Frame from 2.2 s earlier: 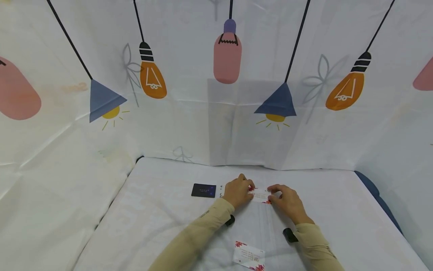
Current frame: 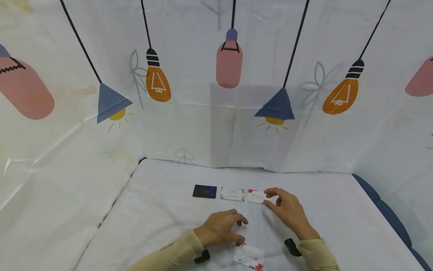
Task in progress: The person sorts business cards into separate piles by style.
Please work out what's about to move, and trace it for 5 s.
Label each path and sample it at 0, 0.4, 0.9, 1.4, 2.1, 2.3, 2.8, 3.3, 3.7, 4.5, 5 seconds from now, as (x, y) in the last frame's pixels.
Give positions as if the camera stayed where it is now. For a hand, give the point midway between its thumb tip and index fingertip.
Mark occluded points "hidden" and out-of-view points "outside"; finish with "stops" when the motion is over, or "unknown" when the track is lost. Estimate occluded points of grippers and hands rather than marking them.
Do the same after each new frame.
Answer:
white business card with red flowers: (249, 257) (249, 256) (248, 256) (248, 253) (246, 249) (245, 249) (245, 246) (246, 239) (251, 226) (257, 201) (259, 195)
left hand: (247, 237) (245, 252) (244, 254) (242, 253) (240, 252) (240, 252) (239, 248) (240, 239) (244, 225) (252, 200) (254, 193)
right hand: (267, 201) (266, 204) (267, 207) (262, 224) (255, 246) (255, 247) (255, 246) (256, 240) (262, 227) (268, 203) (270, 195)

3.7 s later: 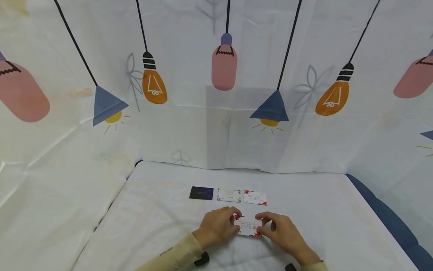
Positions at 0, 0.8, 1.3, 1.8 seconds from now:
white business card with red flowers: (248, 227) (253, 202) (255, 196) (255, 196)
left hand: (241, 225) (248, 201) (250, 193) (251, 194)
right hand: (258, 227) (264, 203) (266, 196) (267, 196)

